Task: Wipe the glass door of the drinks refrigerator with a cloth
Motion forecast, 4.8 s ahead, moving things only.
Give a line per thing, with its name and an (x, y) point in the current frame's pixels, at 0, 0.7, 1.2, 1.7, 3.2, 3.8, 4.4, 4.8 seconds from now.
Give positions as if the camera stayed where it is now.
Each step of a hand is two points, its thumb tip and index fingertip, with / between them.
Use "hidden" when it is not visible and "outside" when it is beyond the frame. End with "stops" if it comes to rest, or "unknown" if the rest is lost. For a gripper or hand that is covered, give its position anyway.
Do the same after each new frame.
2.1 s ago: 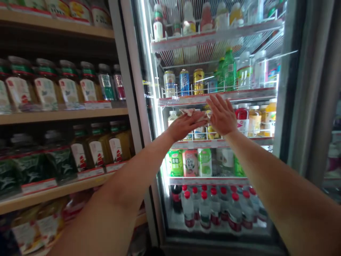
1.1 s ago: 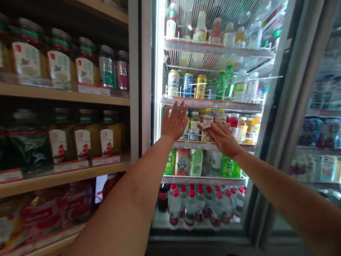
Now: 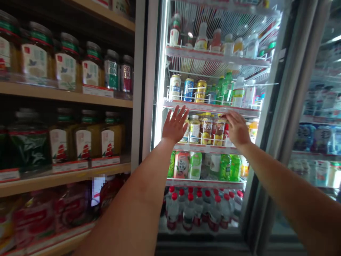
small patterned cloth: (225, 118) (229, 127) (261, 126) (248, 122) (204, 128) (209, 134) (211, 119) (212, 114)
right hand: (224, 128)/(218, 118) (234, 135)/(227, 126) (257, 124)/(257, 116) (245, 126)/(244, 116) (213, 133)/(203, 127) (216, 135)/(203, 129) (216, 129)/(207, 120) (215, 124)/(208, 113)

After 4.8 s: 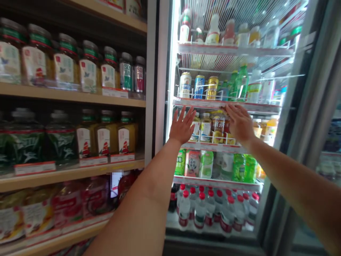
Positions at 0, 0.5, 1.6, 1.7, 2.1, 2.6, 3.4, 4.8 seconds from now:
small patterned cloth: (225, 111) (220, 118) (218, 115) (219, 123) (210, 126) (207, 133) (212, 123) (213, 117)
right hand: (228, 122)/(221, 110) (227, 129)/(216, 119) (222, 124)/(212, 118) (221, 129)/(212, 124) (215, 130)/(205, 123) (214, 136)/(203, 131) (213, 131)/(206, 130) (214, 130)/(209, 120)

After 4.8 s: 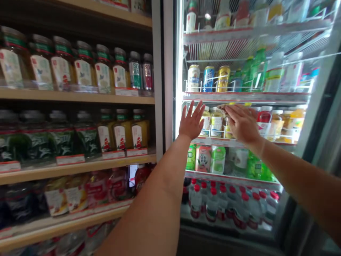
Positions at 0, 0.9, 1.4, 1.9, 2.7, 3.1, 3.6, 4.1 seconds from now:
small patterned cloth: (224, 110) (213, 124) (226, 120) (224, 127) (244, 118) (237, 112) (242, 128) (250, 136)
right hand: (225, 124)/(219, 114) (222, 130)/(213, 121) (232, 130)/(224, 121) (234, 130)/(223, 124) (242, 132)/(234, 121) (239, 121)/(234, 109) (251, 134)/(243, 123) (259, 142)/(248, 132)

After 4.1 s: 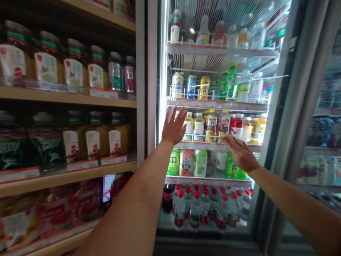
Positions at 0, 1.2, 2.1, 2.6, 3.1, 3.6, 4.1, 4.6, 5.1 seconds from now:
small patterned cloth: (227, 141) (267, 121) (243, 112) (220, 119) (199, 129) (192, 133) (192, 122) (201, 110) (191, 120)
right hand: (235, 146)/(225, 137) (260, 130)/(265, 116) (243, 121)/(238, 111) (224, 129)/(215, 120) (208, 130)/(197, 125) (201, 133)/(188, 130) (199, 126)/(189, 123) (203, 120)/(200, 108) (195, 133)/(188, 122)

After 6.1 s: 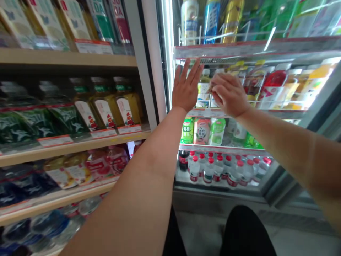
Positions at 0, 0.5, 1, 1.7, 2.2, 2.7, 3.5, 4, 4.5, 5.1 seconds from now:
small patterned cloth: (214, 85) (214, 84) (229, 64) (209, 73) (213, 63) (218, 75) (226, 91) (215, 75) (214, 89) (213, 74)
left hand: (192, 84)/(203, 65) (190, 85)/(203, 66) (190, 86)/(203, 66) (191, 84)/(203, 66) (192, 84)/(202, 66) (201, 88)/(208, 70) (225, 106)/(227, 85) (216, 86)/(222, 83) (214, 100)/(222, 87) (206, 89)/(220, 74)
right hand: (212, 91)/(207, 90) (221, 90)/(211, 86) (226, 79)/(219, 72) (211, 79)/(203, 79) (211, 73)/(202, 70) (203, 89)/(202, 53) (242, 96)/(245, 75) stops

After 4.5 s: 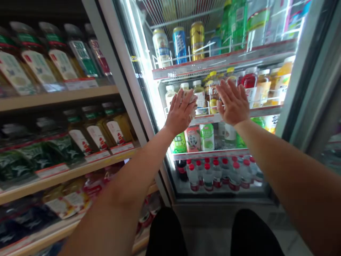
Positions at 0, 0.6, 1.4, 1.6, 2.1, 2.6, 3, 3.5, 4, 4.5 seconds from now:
small patterned cloth: (191, 102) (186, 90) (184, 94) (189, 98) (197, 99) (184, 76) (184, 79) (192, 93) (200, 102) (191, 90)
left hand: (192, 111)/(197, 99) (183, 103)/(192, 89) (175, 100)/(188, 90) (179, 104)/(193, 97) (188, 101)/(202, 93) (182, 86)/(191, 73) (181, 89)/(191, 78) (186, 99)/(198, 93) (192, 102)/(204, 99) (185, 98)/(198, 92)
right hand: (218, 103)/(215, 85) (218, 103)/(216, 86) (216, 76)/(222, 54) (217, 79)/(223, 57) (220, 80)/(220, 57) stops

